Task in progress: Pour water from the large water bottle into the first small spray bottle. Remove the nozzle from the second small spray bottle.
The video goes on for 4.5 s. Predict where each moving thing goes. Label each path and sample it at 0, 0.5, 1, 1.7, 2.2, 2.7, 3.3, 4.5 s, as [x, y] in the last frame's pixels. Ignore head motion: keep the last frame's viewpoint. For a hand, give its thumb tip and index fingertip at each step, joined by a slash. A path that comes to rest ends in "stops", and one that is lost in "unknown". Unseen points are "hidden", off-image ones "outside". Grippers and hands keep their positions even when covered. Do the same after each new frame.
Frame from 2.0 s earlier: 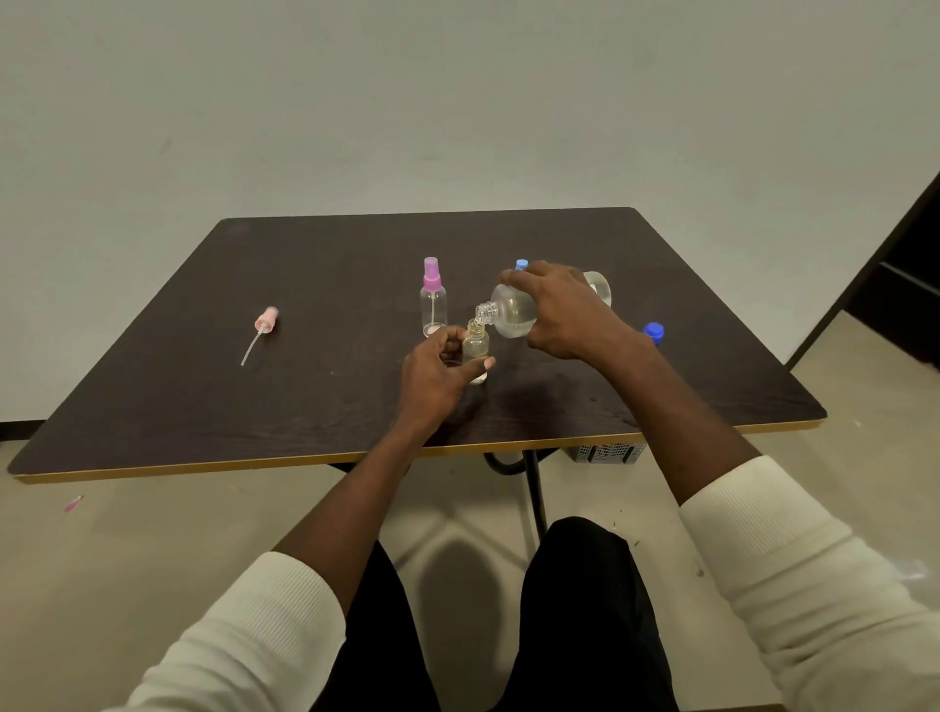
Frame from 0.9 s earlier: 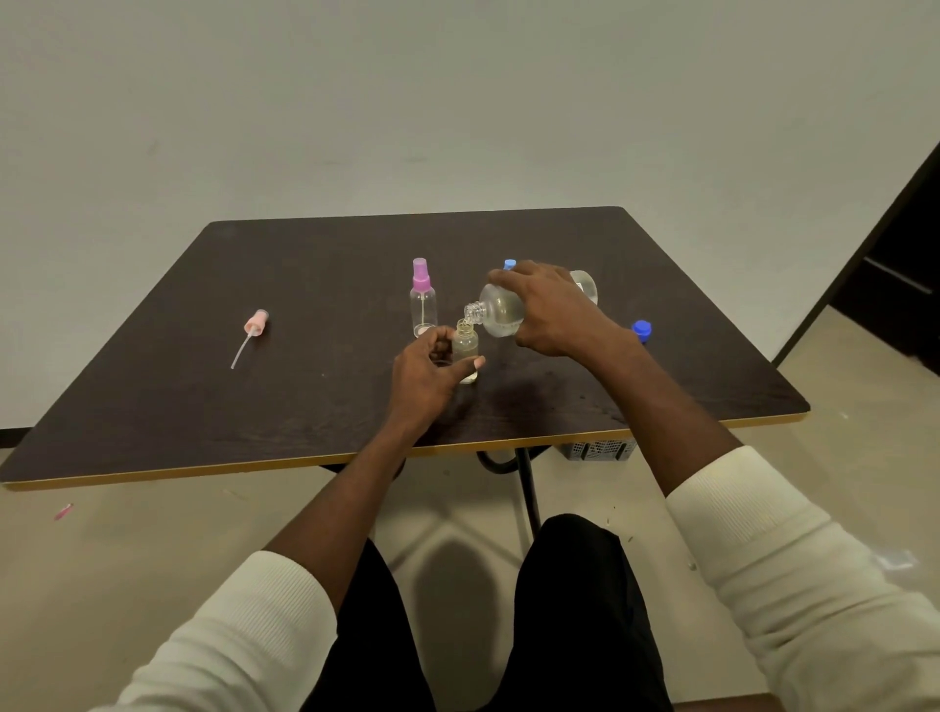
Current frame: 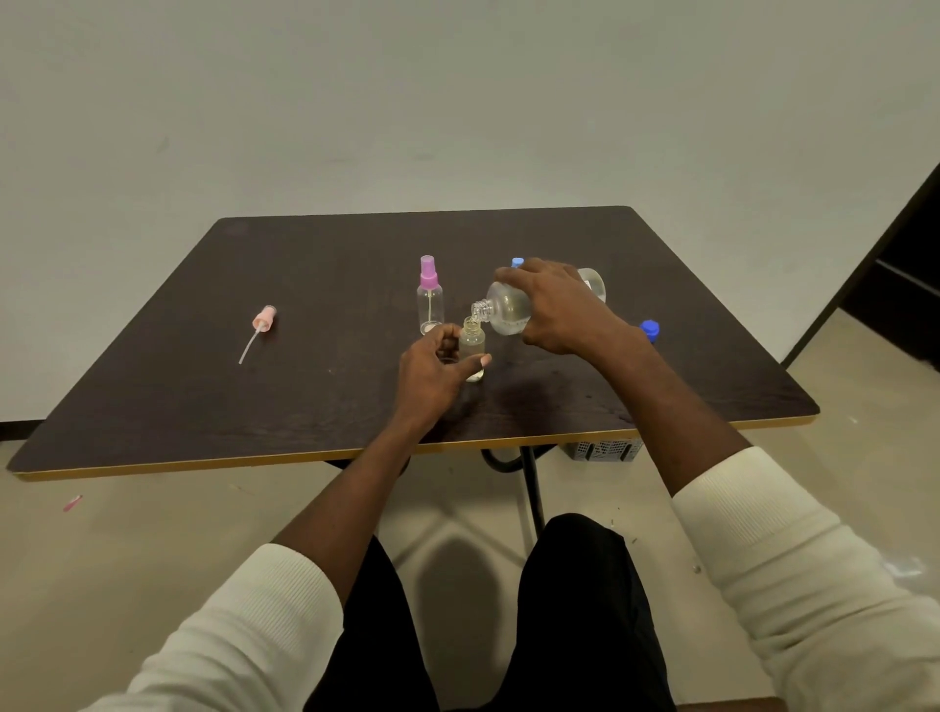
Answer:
large clear water bottle: [542, 299] [542, 299] [542, 300] [522, 318] [534, 322] stops
small yellowish clear bottle: [472, 349] [472, 349] [472, 350] [472, 350] [471, 348] [441, 340] [214, 314] [228, 302]
left hand: [488, 358]/[472, 341] [488, 358]/[472, 341] [489, 356]/[472, 341] [488, 359]/[471, 340] [487, 357]/[470, 340] [455, 345]/[433, 329] [236, 310]/[209, 304] [244, 307]/[222, 298]
right hand: [522, 329]/[499, 268] [523, 329]/[498, 270] [522, 329]/[498, 269] [507, 336]/[518, 277] [510, 333]/[540, 288] [503, 318]/[515, 295] [330, 338]/[317, 331] [320, 337]/[303, 333]

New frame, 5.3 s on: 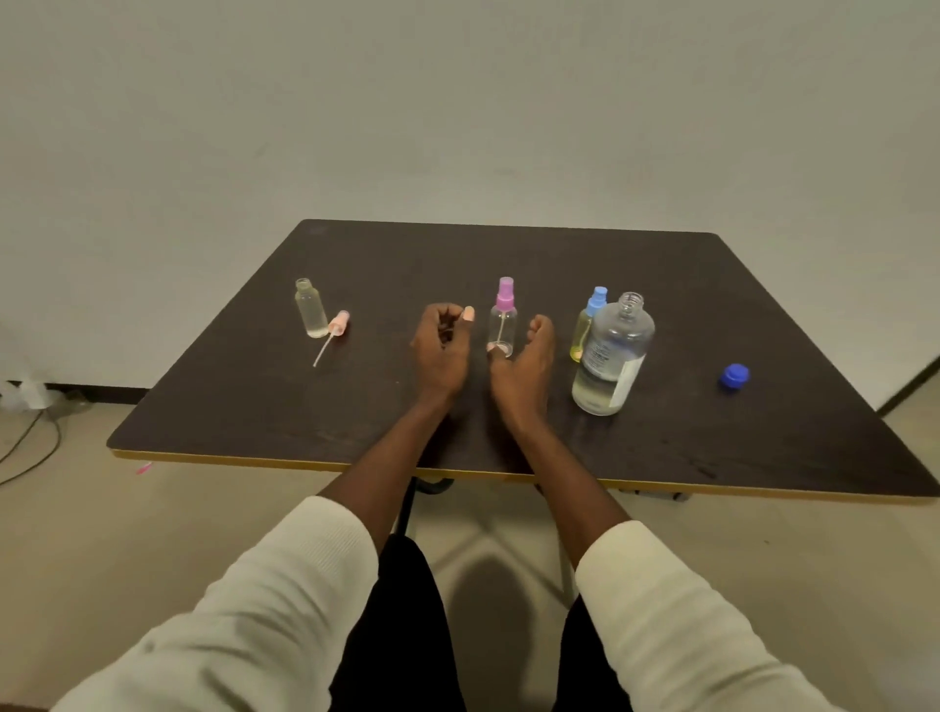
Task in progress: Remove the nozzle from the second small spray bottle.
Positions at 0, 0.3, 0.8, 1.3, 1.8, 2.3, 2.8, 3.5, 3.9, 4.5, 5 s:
small colorless clear bottle: [502, 329] [503, 331] [485, 344] [480, 339] [496, 341] [497, 347] [496, 346] [494, 339] stops
purple-pink spray nozzle: [505, 295] [504, 296] [485, 302] [463, 303] [484, 302] [498, 310] [496, 307] [472, 251] [424, 300] [394, 317] [393, 319]
left hand: [466, 314]/[464, 318] [484, 314]/[478, 302] [483, 315]/[473, 296] [471, 315]/[465, 303] [482, 321]/[474, 306] [499, 322]/[496, 298] [500, 326]/[488, 301] [480, 264]/[464, 260] [434, 296]/[426, 309] [397, 308]/[390, 324] [402, 318]/[383, 324]
right hand: [495, 343]/[534, 319] [488, 336]/[501, 317] [469, 351]/[478, 342] [466, 362]/[477, 345] [474, 358]/[484, 327] [484, 363]/[493, 340] [475, 364]/[493, 340] [475, 366]/[496, 347] [473, 363]/[492, 340] [475, 359]/[493, 333] [477, 362]/[493, 342]

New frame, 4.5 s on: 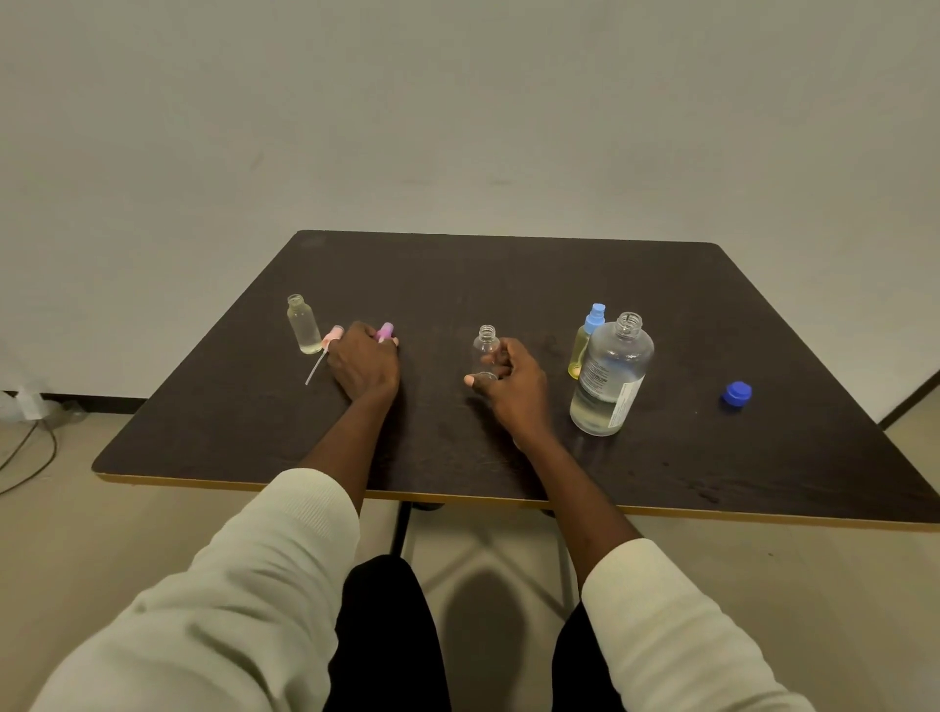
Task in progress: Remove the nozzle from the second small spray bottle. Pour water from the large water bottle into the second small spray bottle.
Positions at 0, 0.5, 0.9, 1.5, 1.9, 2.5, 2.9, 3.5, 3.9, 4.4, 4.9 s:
large clear water bottle: [611, 376] [611, 376] [611, 376] [611, 376] [611, 376] [604, 370] [593, 366] [602, 371] [602, 367] [606, 359] [607, 354]
small colorless clear bottle: [486, 354] [486, 354] [486, 355] [485, 355] [511, 361] [520, 372] [521, 374] [526, 382] stops
left hand: [388, 324]/[381, 341] [394, 334]/[374, 340] [400, 332]/[367, 318] [503, 370]/[459, 327] [529, 372]/[507, 347] [536, 381]/[515, 355] [536, 388]/[518, 357] [539, 392]/[528, 365] stops
right hand: [468, 377]/[486, 350] [469, 380]/[486, 359] [466, 380]/[487, 360] [507, 394]/[516, 367] [572, 370]/[648, 358] [569, 367]/[617, 333] [564, 384]/[591, 325] [568, 393]/[582, 327] [568, 391]/[577, 327] [573, 388]/[575, 322] [574, 380]/[574, 318]

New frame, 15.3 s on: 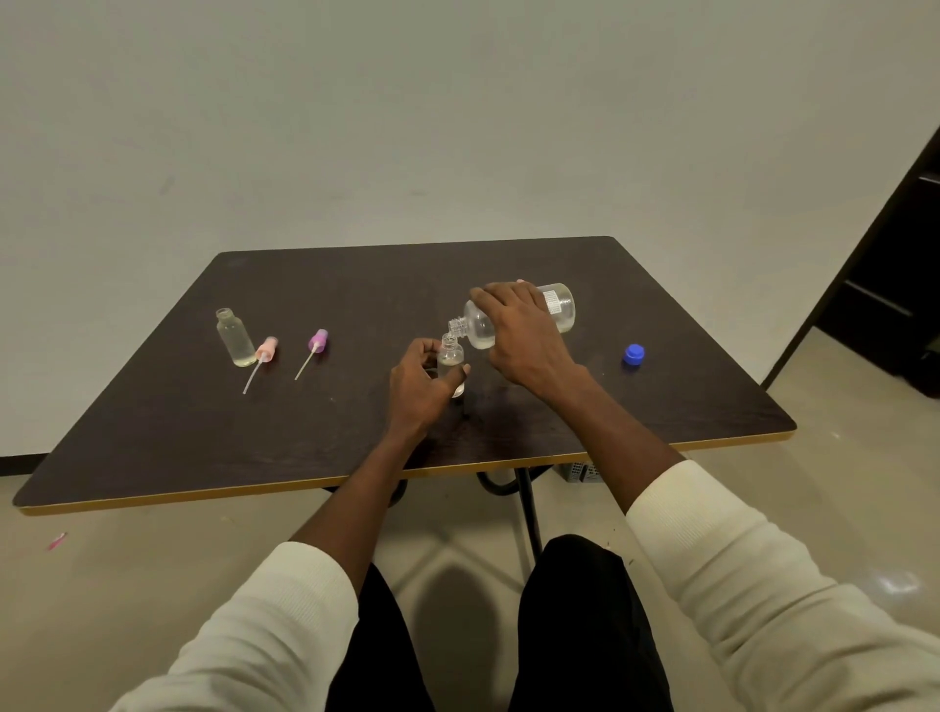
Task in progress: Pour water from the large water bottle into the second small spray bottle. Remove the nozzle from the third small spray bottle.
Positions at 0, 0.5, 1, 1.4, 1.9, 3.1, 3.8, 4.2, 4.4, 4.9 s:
large clear water bottle: [515, 314] [515, 314] [516, 315] [514, 314] [515, 314] [500, 332] [507, 346] stops
small colorless clear bottle: [451, 366] [452, 366] [451, 365] [451, 365] [451, 365] [450, 365] [446, 364] [365, 342] [344, 333] [340, 323]
left hand: [467, 367]/[447, 352] [467, 366]/[448, 350] [467, 366]/[448, 351] [467, 366]/[447, 351] [467, 366]/[446, 350] [468, 366]/[447, 350] [463, 364]/[442, 349] [381, 339]/[361, 329] [353, 324]/[350, 323] [356, 326]/[336, 317]
right hand: [494, 348]/[477, 295] [496, 347]/[477, 294] [497, 347]/[477, 294] [496, 345]/[477, 295] [497, 347]/[476, 294] [479, 341]/[504, 295] [480, 346]/[544, 297] [426, 358]/[418, 328] [409, 370]/[399, 357] [403, 367]/[394, 363]

